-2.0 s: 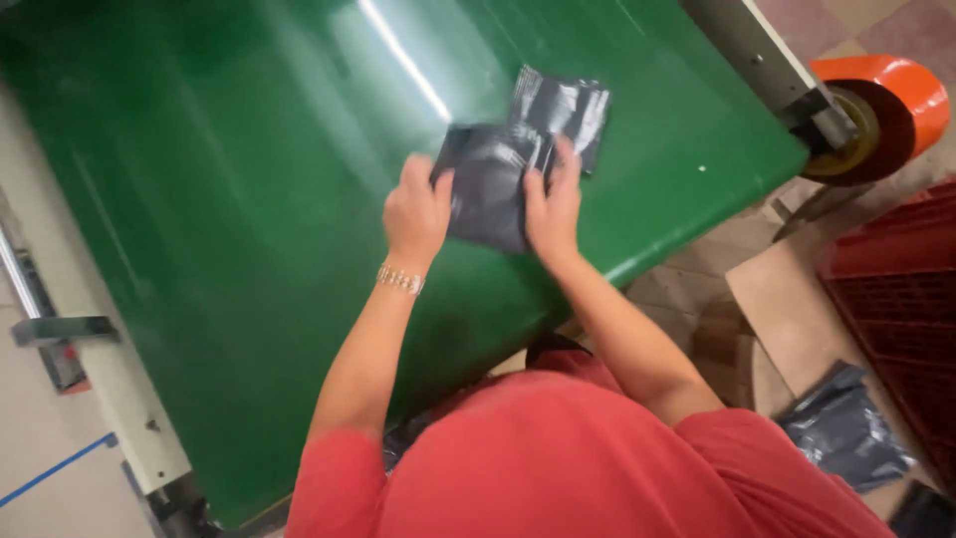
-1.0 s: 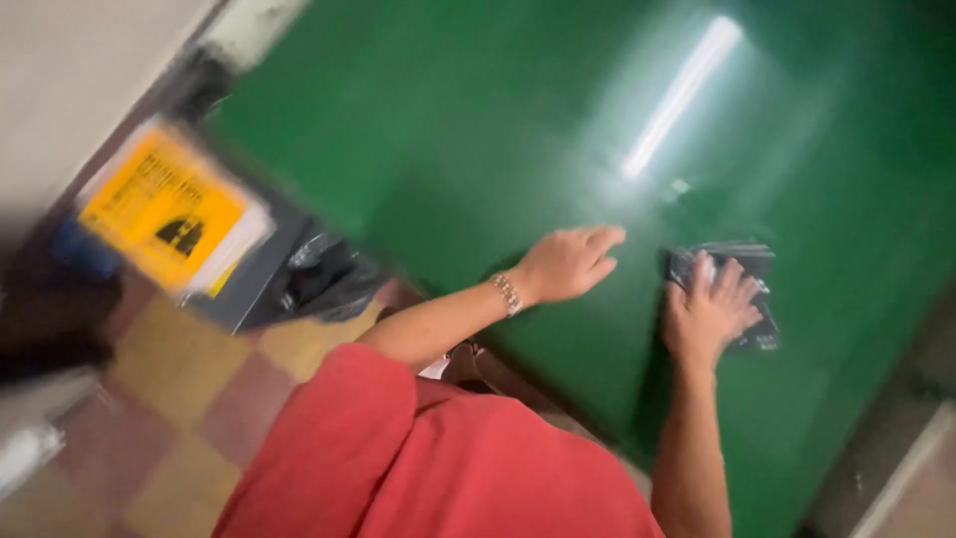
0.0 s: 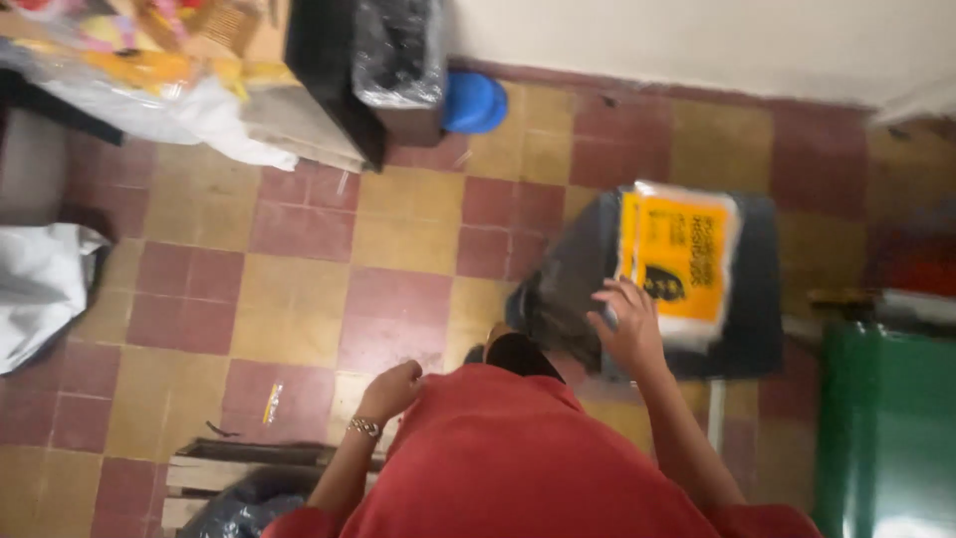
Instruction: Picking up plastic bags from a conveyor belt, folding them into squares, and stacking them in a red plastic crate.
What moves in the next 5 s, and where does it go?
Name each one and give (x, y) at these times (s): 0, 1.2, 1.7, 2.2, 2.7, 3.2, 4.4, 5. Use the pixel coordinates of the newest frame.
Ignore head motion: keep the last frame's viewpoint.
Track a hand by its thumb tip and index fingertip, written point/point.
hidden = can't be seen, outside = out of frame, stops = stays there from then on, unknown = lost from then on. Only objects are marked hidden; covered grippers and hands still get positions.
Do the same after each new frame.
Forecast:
left hand: (431, 381)/(423, 379) outside (884, 5)/(870, 6) unknown
right hand: (590, 317)/(595, 301) (733, 71)/(732, 72) outside outside outside outside outside outside

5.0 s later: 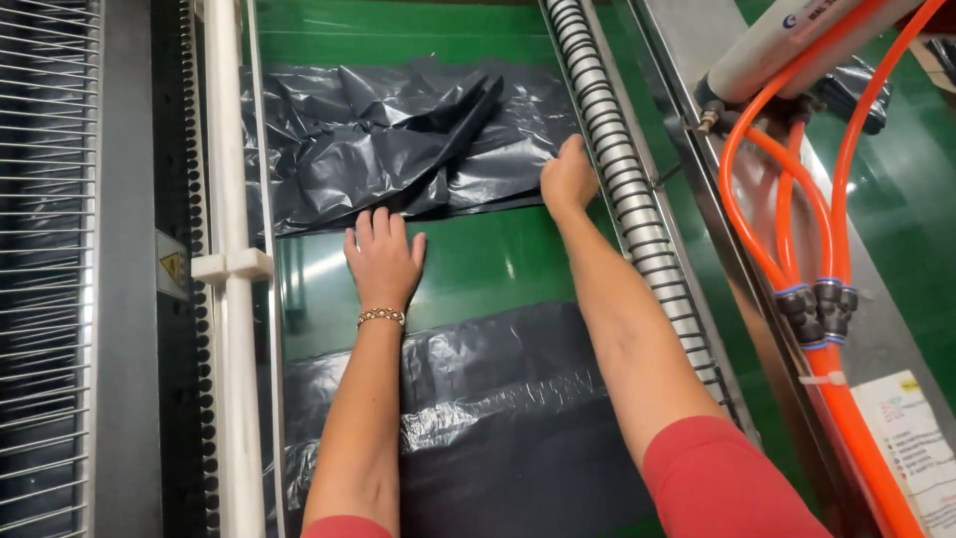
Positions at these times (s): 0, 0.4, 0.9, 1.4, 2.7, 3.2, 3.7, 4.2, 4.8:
wrinkled black plastic bag: (411, 145) (410, 146) (400, 144) (408, 143) (391, 215) (514, 235) (574, 254) (572, 327) (600, 295)
left hand: (422, 236)/(396, 221) (422, 236)/(397, 225) (469, 185)/(465, 187) (464, 156)/(455, 138) (461, 181)/(468, 177) (297, 257)/(318, 234) (423, 420)/(304, 373) (307, 382)/(295, 372) (75, 392)/(71, 365)
right hand: (562, 162)/(563, 155) (577, 171)/(580, 164) (526, 152)/(522, 140) (533, 150)/(533, 126) (494, 151)/(452, 124) outside unknown

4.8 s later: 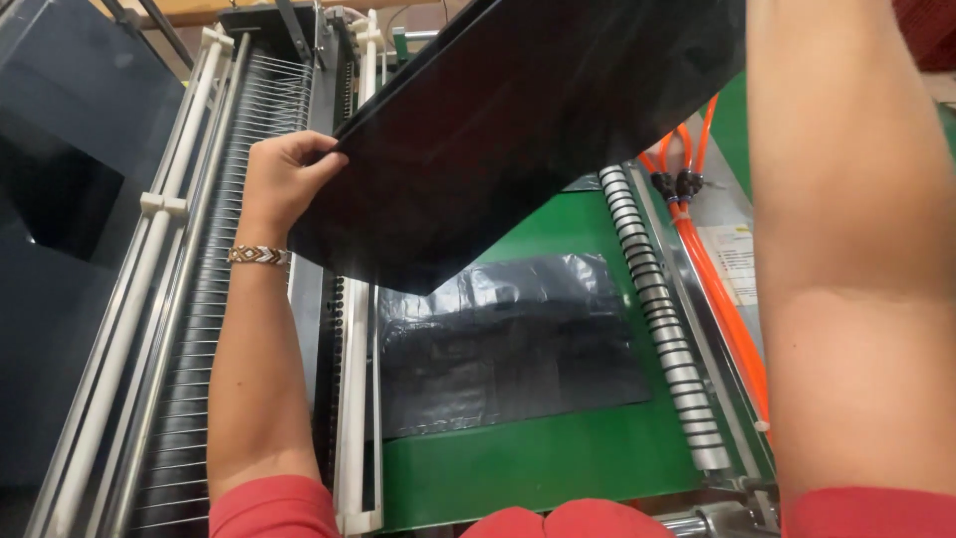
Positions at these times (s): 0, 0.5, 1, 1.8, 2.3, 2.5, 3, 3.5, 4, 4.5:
wrinkled black plastic bag: (515, 127) (487, 106) (398, 46) (484, 169) (460, 138) (473, 157) (477, 159) (473, 153) (478, 158) (479, 161)
left hand: (342, 156)/(344, 145) (298, 92)/(300, 80) (227, 35)/(239, 17) (408, 182)/(412, 178) (394, 190)/(389, 183) (396, 197)/(398, 190) (403, 198)/(391, 183) (405, 195)/(399, 182) (408, 197)/(395, 183) (476, 165)/(466, 142)

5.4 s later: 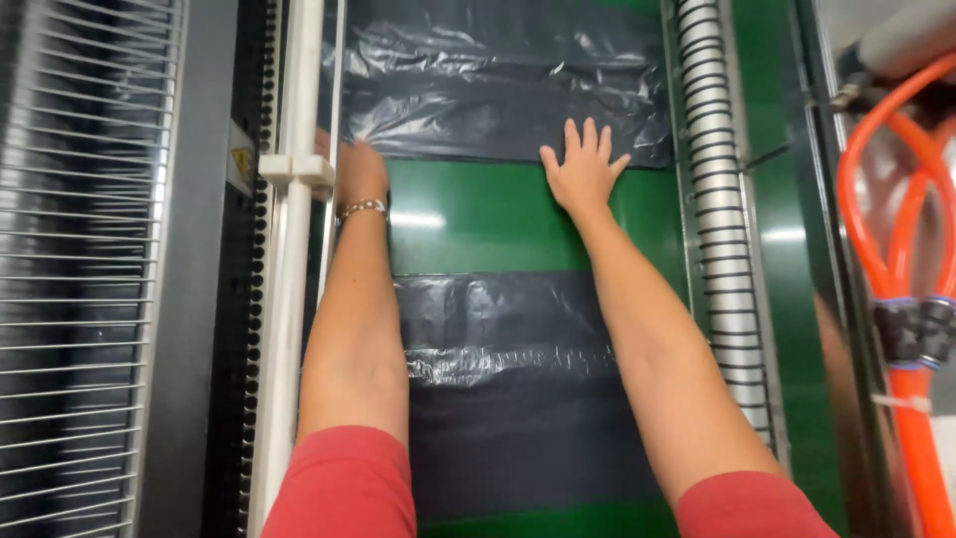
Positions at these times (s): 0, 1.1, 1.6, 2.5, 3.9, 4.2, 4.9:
left hand: (351, 133)/(343, 137) (615, 400)/(611, 342) outside outside outside outside outside
right hand: (544, 151)/(568, 124) outside outside outside outside unknown

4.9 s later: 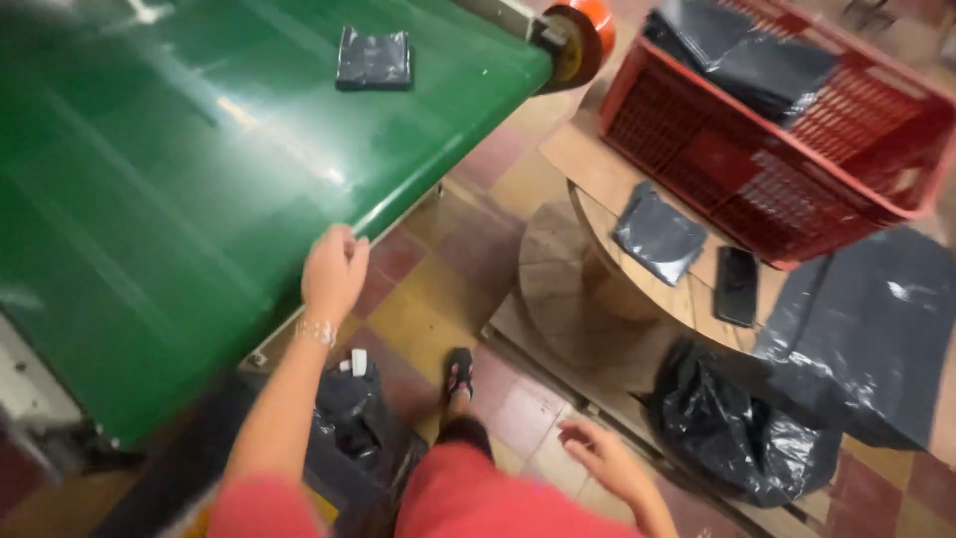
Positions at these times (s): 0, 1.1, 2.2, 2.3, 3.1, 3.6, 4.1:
folded black plastic bag bundle: (373, 60) (485, 82) (774, 202) (771, 205) (798, 182) (798, 182) hidden
left hand: (363, 245)/(354, 252) (456, 76)/(469, 54) (648, 203)/(645, 195) (649, 206)/(644, 200) (645, 239)/(633, 226) (601, 305)/(584, 294) (519, 344)/(508, 332)
right hand: (568, 446)/(559, 428) (545, 121)/(574, 63) (791, 216)/(786, 219) (790, 223)/(791, 236) (732, 290)/(768, 278) (708, 287)/(766, 268) (707, 287)/(772, 279)

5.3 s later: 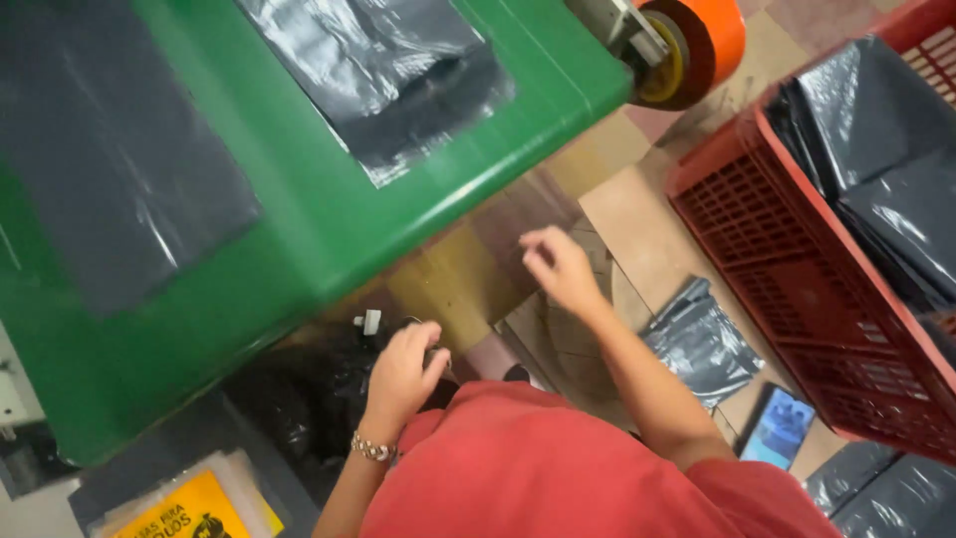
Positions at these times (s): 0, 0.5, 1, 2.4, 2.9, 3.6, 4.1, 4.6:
wrinkled black plastic bag: (376, 63) (341, 46) (374, 26) (392, 31) (396, 34) (407, 37) stops
left hand: (448, 352)/(438, 334) (447, 172)/(433, 128) (435, 109)/(420, 90) (453, 129)/(429, 103) (473, 163)/(451, 125) (465, 151)/(462, 140) (482, 150)/(480, 146) (485, 134)/(480, 130)
right hand: (527, 256)/(523, 242) (506, 147)/(528, 153) (474, 143)/(499, 143) (452, 42)/(461, 42) (512, 91)/(508, 72) (519, 173)/(521, 188) (515, 172)/(516, 188) (519, 162)/(525, 168)

